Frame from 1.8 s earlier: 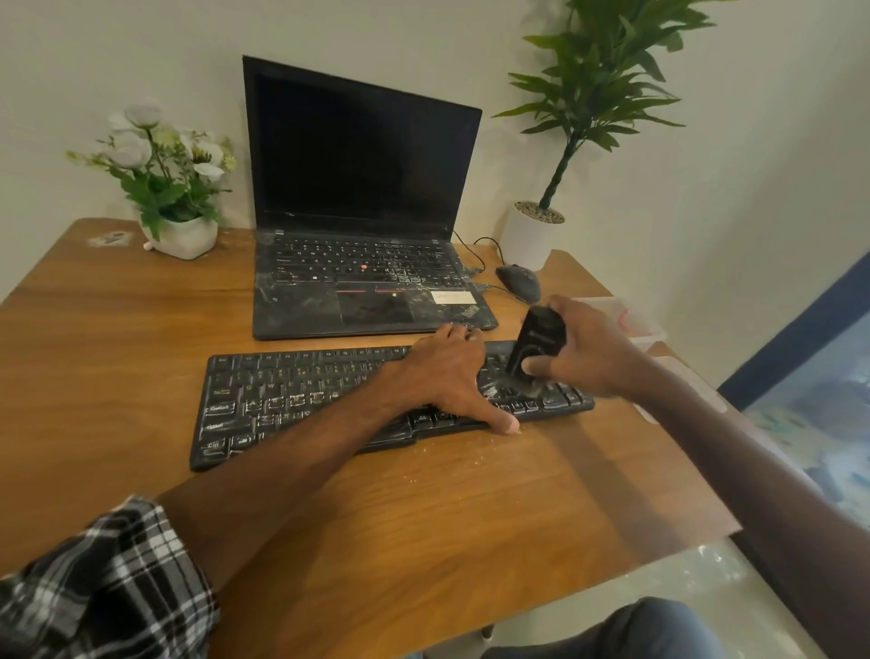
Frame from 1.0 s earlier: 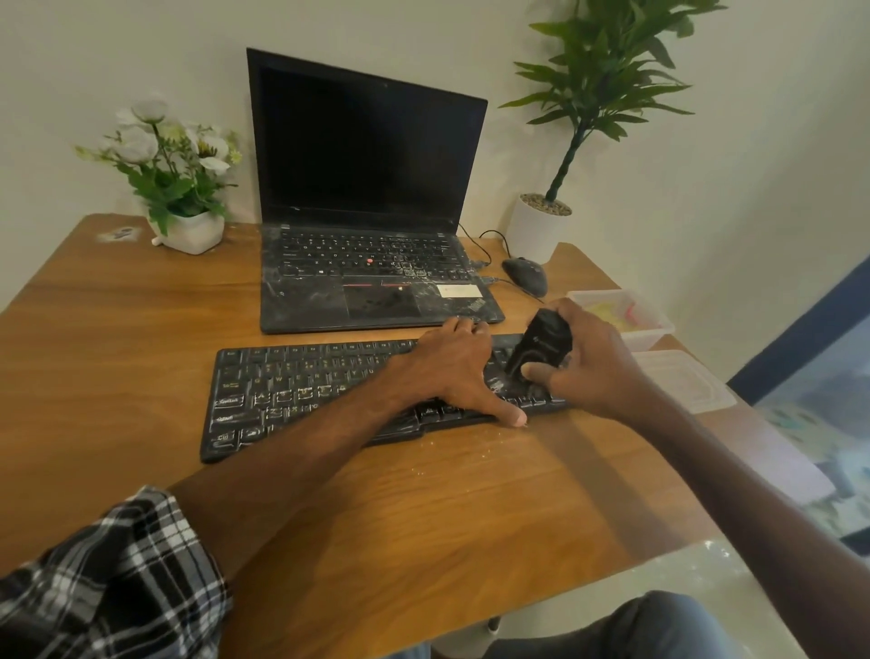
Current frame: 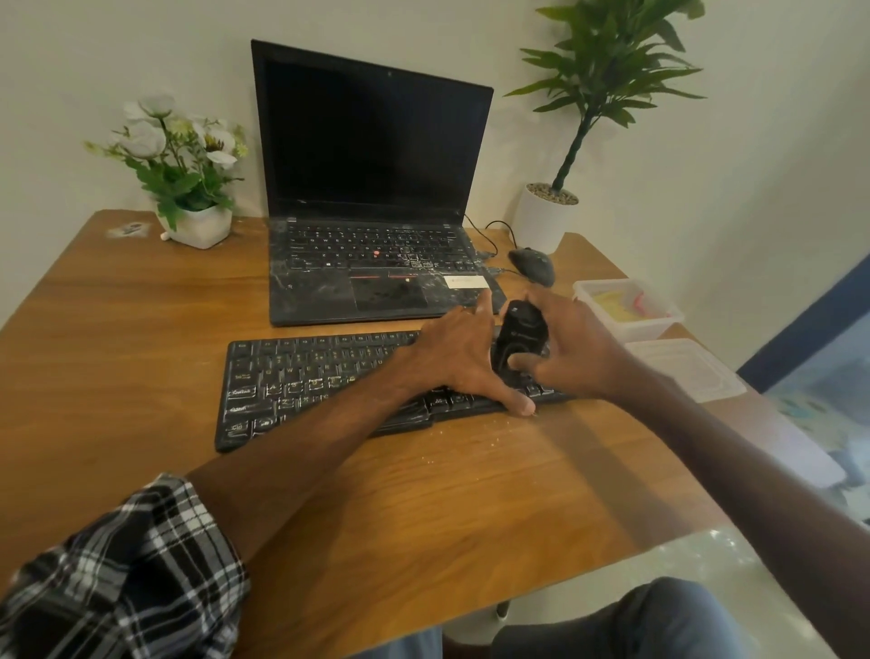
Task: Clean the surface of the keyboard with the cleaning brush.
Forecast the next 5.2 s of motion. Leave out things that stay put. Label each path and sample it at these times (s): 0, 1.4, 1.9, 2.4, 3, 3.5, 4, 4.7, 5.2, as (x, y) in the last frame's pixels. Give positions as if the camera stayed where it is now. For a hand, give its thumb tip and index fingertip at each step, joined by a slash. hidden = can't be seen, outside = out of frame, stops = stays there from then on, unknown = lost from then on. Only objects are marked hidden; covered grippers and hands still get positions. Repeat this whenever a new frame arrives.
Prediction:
black cleaning brush: (519, 340) (491, 333) (466, 340) (441, 343) (459, 343) (428, 319) (366, 349) (411, 321) (379, 341)
left hand: (539, 412)/(491, 302) (387, 445)/(369, 312) (384, 445)/(364, 313) (385, 444)/(366, 313) (385, 442)/(364, 313) (385, 443)/(368, 318) (389, 439)/(368, 348) (383, 445)/(359, 312) (387, 445)/(364, 318)
right hand: (514, 357)/(517, 318) (472, 352)/(492, 309) (454, 363)/(464, 313) (426, 373)/(428, 315) (453, 373)/(441, 321) (418, 346)/(413, 289) (360, 378)/(350, 325) (398, 348)/(398, 284) (364, 369)/(371, 309)

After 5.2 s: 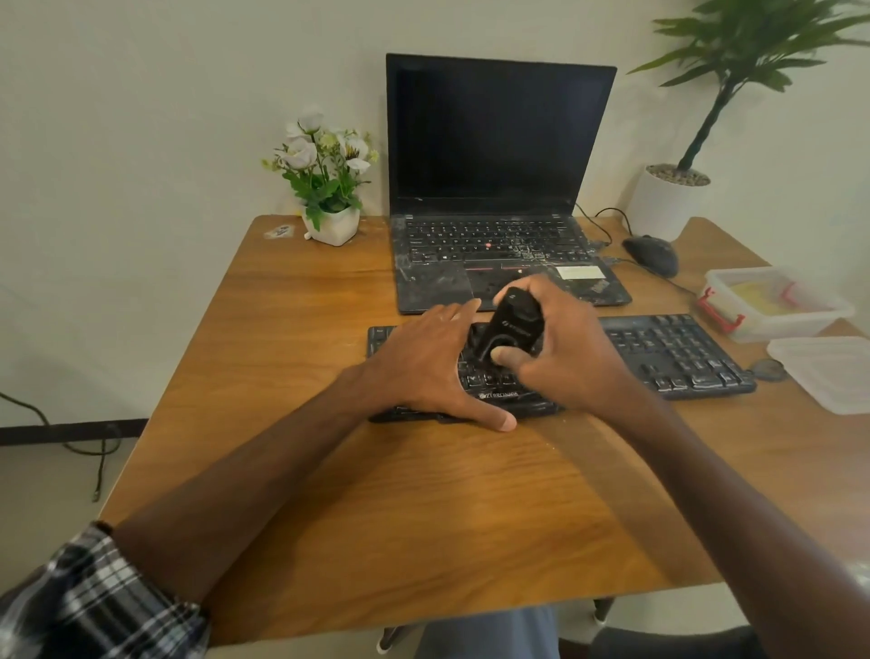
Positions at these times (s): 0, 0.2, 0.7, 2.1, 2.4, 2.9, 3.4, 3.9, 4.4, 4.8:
black cleaning brush: (508, 329) (509, 320) (489, 329) (452, 330) (385, 336) (379, 341) (383, 325) (416, 302) (382, 343) (430, 314)
left hand: (515, 427)/(486, 308) (515, 426)/(477, 303) (408, 431)/(376, 308) (409, 428)/(381, 318) (409, 425)/(383, 330) (406, 431)/(383, 335) (407, 429)/(383, 338) (404, 432)/(381, 323) (406, 429)/(383, 329) (407, 431)/(383, 319)
right hand: (494, 355)/(501, 298) (492, 342)/(506, 287) (472, 351)/(486, 296) (437, 357)/(442, 300) (376, 361)/(382, 306) (374, 365)/(374, 310) (369, 344)/(378, 285) (401, 329)/(412, 269) (375, 370)/(369, 312) (415, 337)/(418, 278)

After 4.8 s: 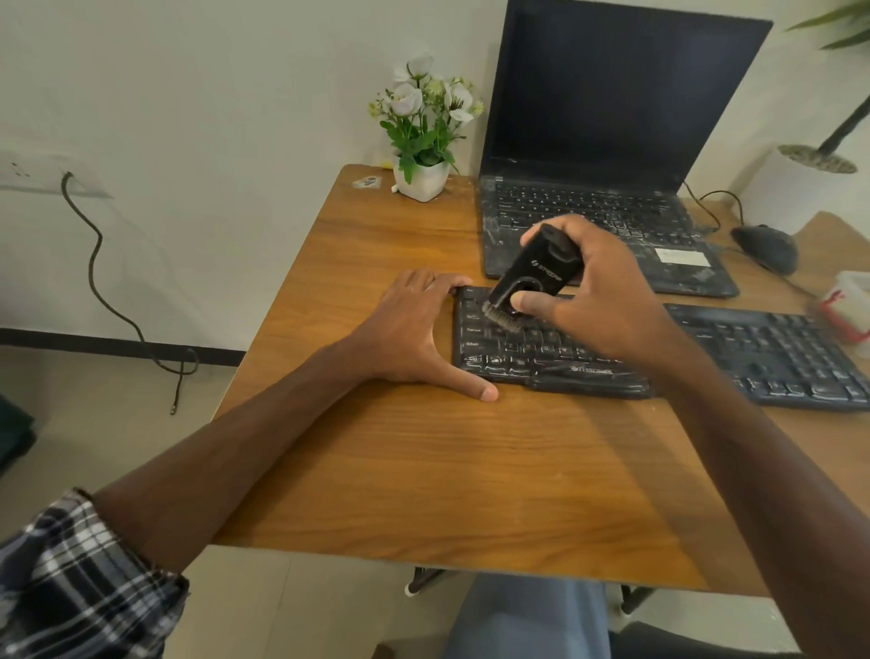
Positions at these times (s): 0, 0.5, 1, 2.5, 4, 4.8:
black cleaning brush: (533, 277) (515, 284) (476, 290) (523, 302) (605, 314) (636, 291)
left hand: (491, 392)/(470, 279) (491, 390)/(473, 279) (491, 388)/(475, 288) (492, 383)/(472, 282) (492, 385)/(473, 280) (554, 384)/(521, 267)
right hand: (513, 299)/(526, 238) (499, 317)/(507, 257) (463, 321)/(464, 260) (512, 335)/(499, 276) (588, 345)/(590, 284) (613, 315)/(632, 253)

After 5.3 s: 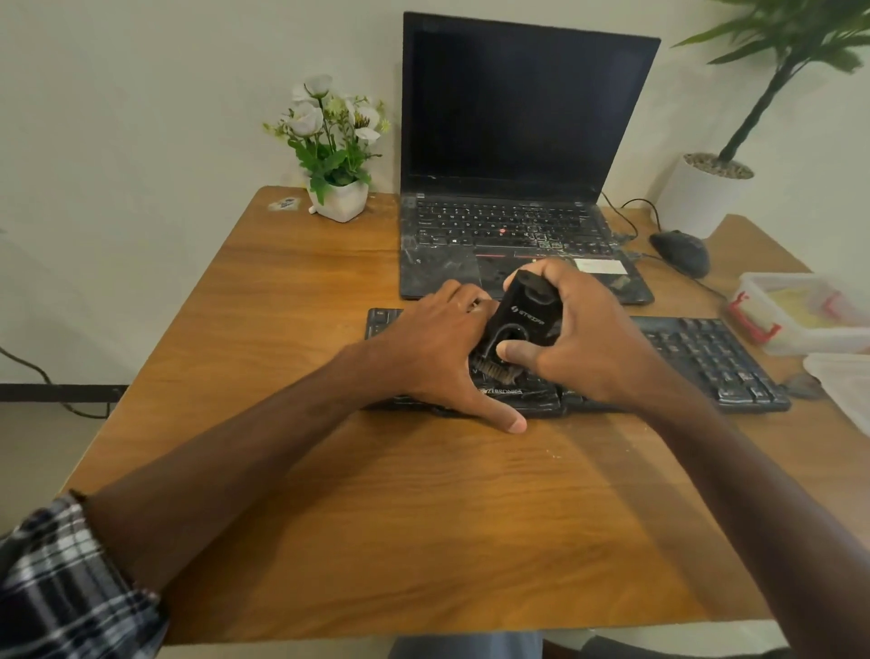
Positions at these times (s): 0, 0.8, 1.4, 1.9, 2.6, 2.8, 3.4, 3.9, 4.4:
black cleaning brush: (518, 323) (541, 327) (575, 318) (642, 330) (671, 327) (711, 338) (787, 308) (768, 335) (768, 353)
left hand: (523, 424)/(496, 318) (518, 424)/(500, 305) (520, 426)/(504, 302) (520, 428)/(505, 303) (524, 427)/(511, 304) (524, 427)/(510, 303) (646, 419)/(612, 311) (680, 430)/(631, 332) (669, 435)/(622, 331)
right hand: (497, 349)/(512, 286) (520, 361)/(529, 292) (563, 353)/(558, 286) (640, 361)/(621, 301) (658, 361)/(655, 296) (705, 369)/(696, 307) (765, 341)/(776, 281) (748, 366)/(757, 307) (759, 386)/(752, 334)

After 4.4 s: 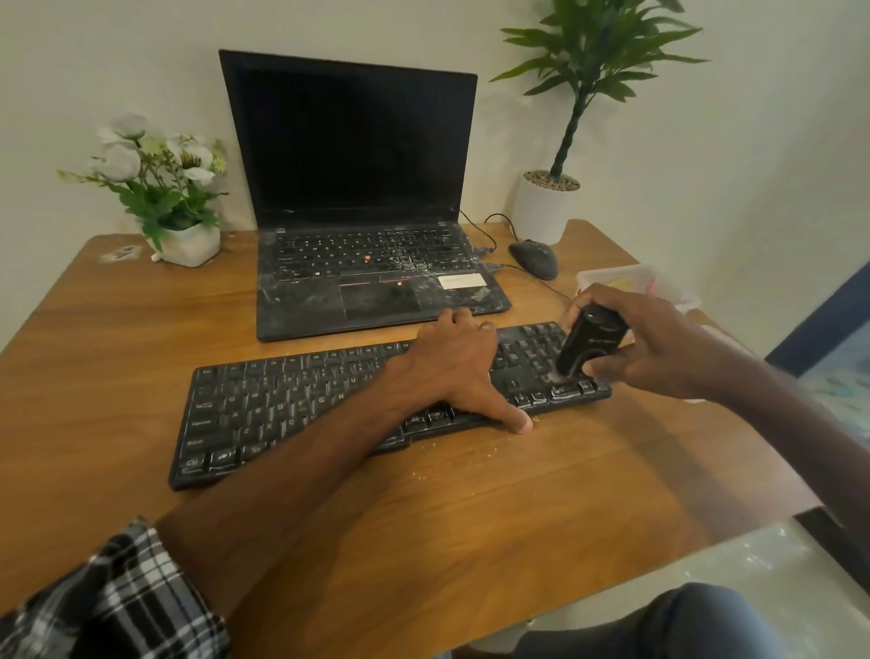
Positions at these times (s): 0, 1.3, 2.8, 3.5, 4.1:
black cleaning brush: (589, 342) (614, 334) (629, 355) (607, 368) (583, 356)
right hand: (589, 372)/(574, 327) (608, 362)/(608, 319) (608, 377)/(632, 331) (590, 390)/(613, 341) (564, 385)/(579, 334)

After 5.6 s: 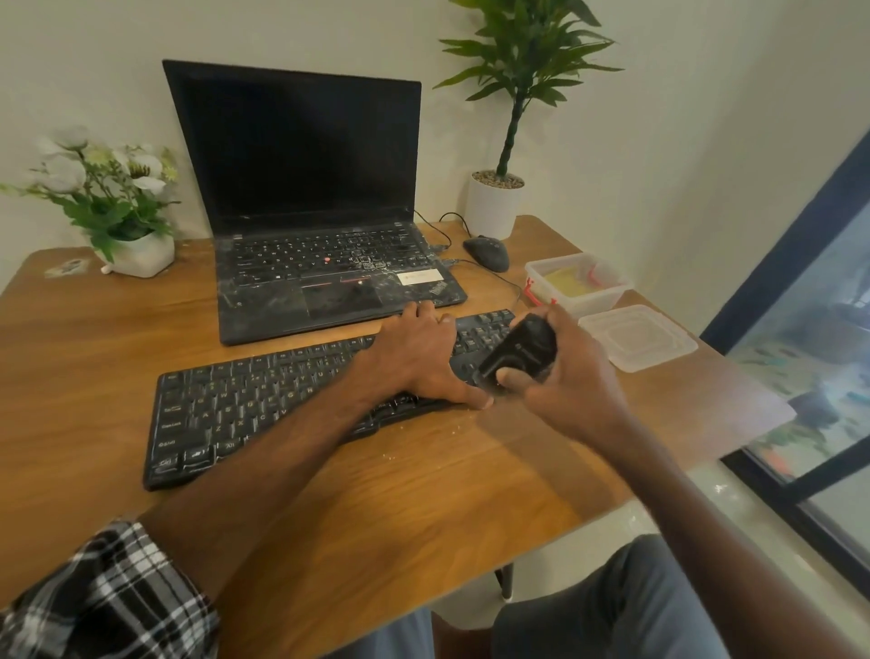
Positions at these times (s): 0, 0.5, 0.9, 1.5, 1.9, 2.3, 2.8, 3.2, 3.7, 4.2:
black cleaning brush: (517, 352) (520, 331) (506, 342) (468, 354) (476, 339) (503, 339) (473, 348) (446, 357) (470, 342) (442, 359)
left hand: (491, 406)/(444, 321) (491, 408)/(440, 327) (426, 429)/(391, 328) (412, 432)/(367, 338) (411, 432)/(364, 344) (412, 431)/(366, 337) stops
right hand: (500, 374)/(522, 326) (501, 352)/(525, 305) (494, 364)/(510, 320) (459, 380)/(470, 334) (464, 362)/(484, 320) (490, 363)/(502, 315) (461, 370)/(477, 324) (432, 378)/(445, 326) (457, 365)/(472, 315) (426, 378)/(443, 323)

